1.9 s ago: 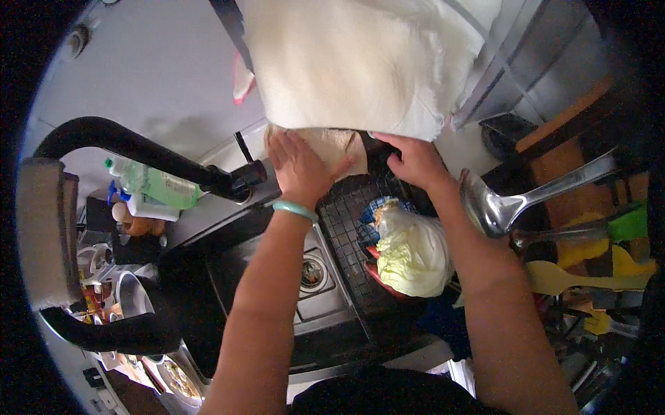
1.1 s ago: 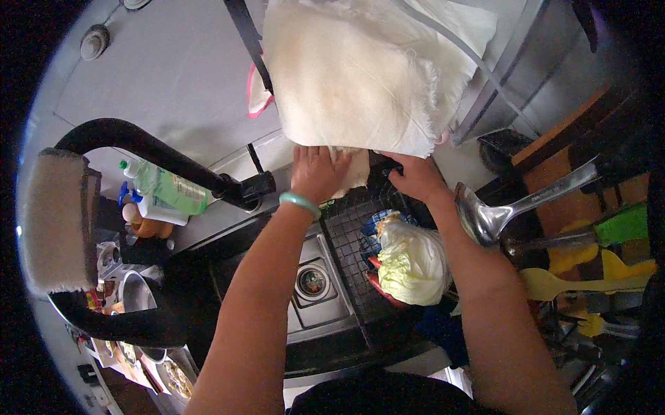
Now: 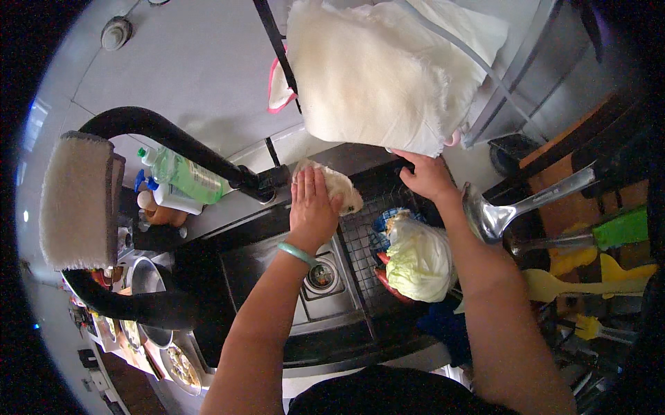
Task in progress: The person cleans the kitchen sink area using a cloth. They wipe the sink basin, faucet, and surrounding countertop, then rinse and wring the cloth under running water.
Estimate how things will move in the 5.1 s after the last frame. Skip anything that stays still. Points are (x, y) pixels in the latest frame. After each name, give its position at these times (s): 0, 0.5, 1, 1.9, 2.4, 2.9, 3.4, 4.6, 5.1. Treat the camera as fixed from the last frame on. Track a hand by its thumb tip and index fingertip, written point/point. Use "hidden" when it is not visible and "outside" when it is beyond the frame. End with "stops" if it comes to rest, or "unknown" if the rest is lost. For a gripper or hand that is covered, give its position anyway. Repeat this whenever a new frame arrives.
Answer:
beige dish cloth: (335, 187) (343, 181) (362, 191) (380, 181) (358, 149) (363, 151) (339, 153) (308, 172) (306, 158)
left hand: (338, 195)/(315, 169) (346, 185)/(328, 155) (375, 179)/(359, 139) (388, 193)/(374, 146) (369, 213)/(352, 163) (336, 224)/(319, 188) (338, 231)/(316, 188) (272, 229)/(242, 187) (272, 229)/(244, 185)
right hand: (405, 171)/(398, 151) (404, 171)/(399, 153) (406, 173)/(394, 150) (404, 172)/(393, 149) (362, 170)/(360, 149) (340, 169)/(346, 141) (318, 174)/(310, 154) (297, 186)/(282, 170) (292, 177)/(272, 164)

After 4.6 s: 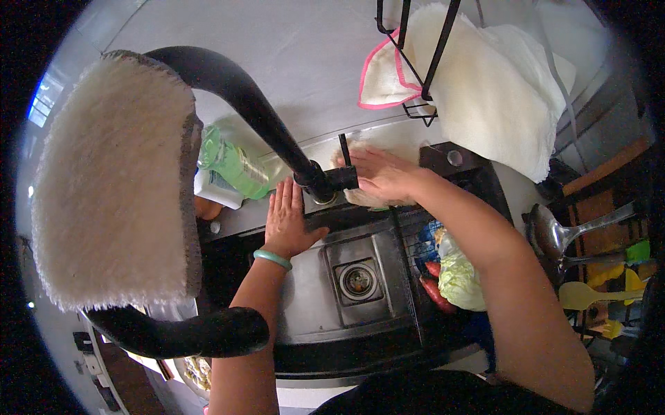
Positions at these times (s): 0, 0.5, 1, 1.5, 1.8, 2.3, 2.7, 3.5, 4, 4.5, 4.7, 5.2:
beige dish cloth: (369, 171) (371, 157) (389, 170) (390, 174) (386, 159) (355, 199) (313, 226) (311, 172) (324, 221) (309, 192) (314, 168) (306, 155)
right hand: (356, 184)/(340, 165) (353, 175)/(332, 159) (352, 190)/(348, 160) (361, 186)/(357, 160) (347, 188)/(358, 149) (335, 211)/(345, 188) (329, 215)/(311, 208) (368, 197)/(365, 190) (385, 153)/(386, 147) (378, 159)/(380, 145) stops

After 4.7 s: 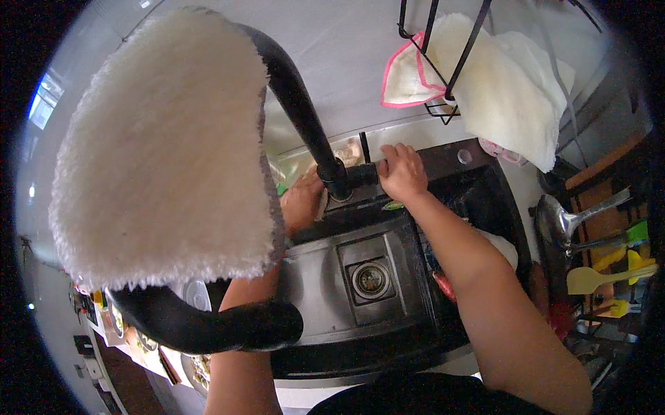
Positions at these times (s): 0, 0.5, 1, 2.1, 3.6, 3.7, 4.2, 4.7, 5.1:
beige dish cloth: (324, 171) (316, 158) (318, 177) (321, 198) (275, 209) (275, 207) (276, 207) (297, 177) (290, 178)
green dish soap bottle: (283, 178) (283, 178) hidden hidden (250, 153) (261, 145) (279, 147) stops
left hand: (318, 196)/(326, 178) (316, 183)/(322, 164) (324, 203)/(325, 179) (335, 214)/(335, 200) (286, 235)/(283, 213) (286, 235)/(281, 211) (283, 233)/(281, 213) (316, 217)/(295, 178) (323, 233)/(299, 178)
right hand: (385, 162)/(388, 152) (388, 162)/(390, 150) (388, 161)/(388, 149) (390, 212)/(390, 195) (273, 171)/(293, 151) (285, 164)/(307, 145) (303, 179)/(331, 156) (331, 216)/(319, 197) (324, 219)/(318, 204)

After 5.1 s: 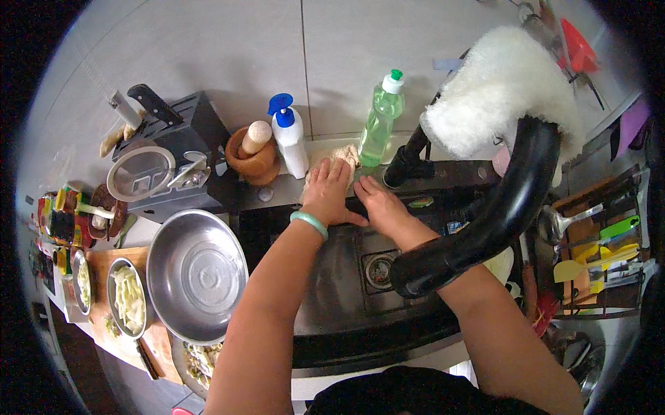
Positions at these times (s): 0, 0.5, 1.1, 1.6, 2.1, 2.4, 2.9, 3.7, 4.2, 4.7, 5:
beige dish cloth: (338, 159) (346, 159) (328, 174) (296, 190) (302, 184) (303, 184) (309, 172) (304, 153) (314, 155) (318, 171) (316, 174)
white bottle with blue pump: (289, 136) (289, 136) (289, 136) (286, 129) (328, 124) (345, 122) (351, 128) stops
left hand: (360, 218)/(346, 161) (363, 221)/(352, 163) (344, 228)/(334, 177) (320, 237)/(319, 188) (323, 236)/(316, 186) (320, 237)/(316, 187) (322, 199)/(313, 175) (311, 174)/(304, 157) (319, 173)/(319, 157) (329, 204)/(327, 183) (328, 218)/(327, 184)
right hand: (364, 204)/(360, 188) (372, 204)/(357, 182) (366, 197)/(359, 182) (285, 158)/(311, 137) (315, 145)/(334, 135) (336, 143)/(365, 124) (345, 200)/(354, 202) (335, 200)/(350, 198) (335, 198)/(348, 196) (339, 191)/(344, 185) (332, 197)/(322, 180)

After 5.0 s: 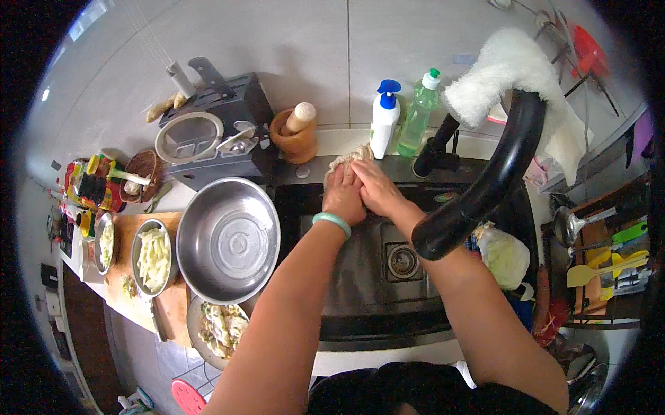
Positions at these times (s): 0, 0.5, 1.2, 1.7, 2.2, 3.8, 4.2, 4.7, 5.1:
beige dish cloth: (351, 159) (346, 155) (333, 151) (344, 163) (350, 156) (343, 149) (392, 182) (379, 178) (363, 181)
left hand: (358, 201)/(361, 170) (336, 202)/(329, 172) (338, 202)/(331, 172) (335, 204)/(322, 173) (323, 210)/(315, 175) (317, 213)/(314, 178) (315, 212)/(314, 177) (311, 211)/(312, 178) (308, 210)/(310, 180)
right hand: (364, 181)/(356, 165) (340, 180)/(337, 159) (344, 179)/(333, 157) (349, 186)/(341, 159) (341, 175)/(343, 152) (335, 174)/(336, 150) (406, 197)/(390, 180) (391, 189)/(373, 174) (377, 192)/(360, 177)

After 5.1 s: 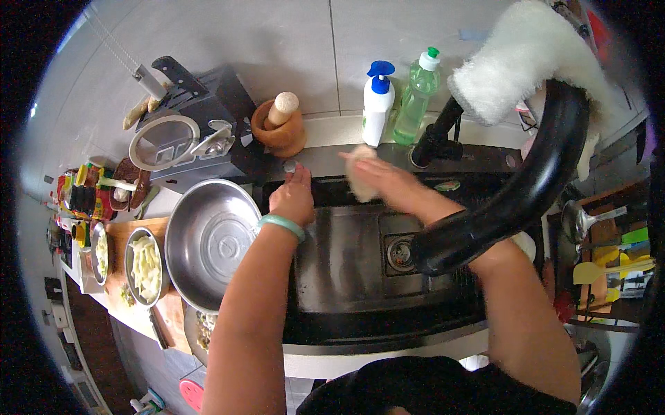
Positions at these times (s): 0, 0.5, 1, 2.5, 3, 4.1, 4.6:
beige dish cloth: (361, 172) (328, 168) (364, 169) (333, 154) (326, 152) (335, 163) (336, 163)
left hand: (302, 205)/(303, 173) (303, 208)/(304, 174) (303, 203)/(304, 170) (310, 199)/(309, 169) (302, 194)/(307, 177) (290, 141)/(277, 129) (302, 143)/(285, 125)
right hand: (376, 184)/(357, 169) (342, 179)/(323, 163) (376, 182)/(357, 164) (332, 177)/(330, 154) (332, 176)/(323, 151) (339, 184)/(329, 162) (339, 183)/(329, 161)

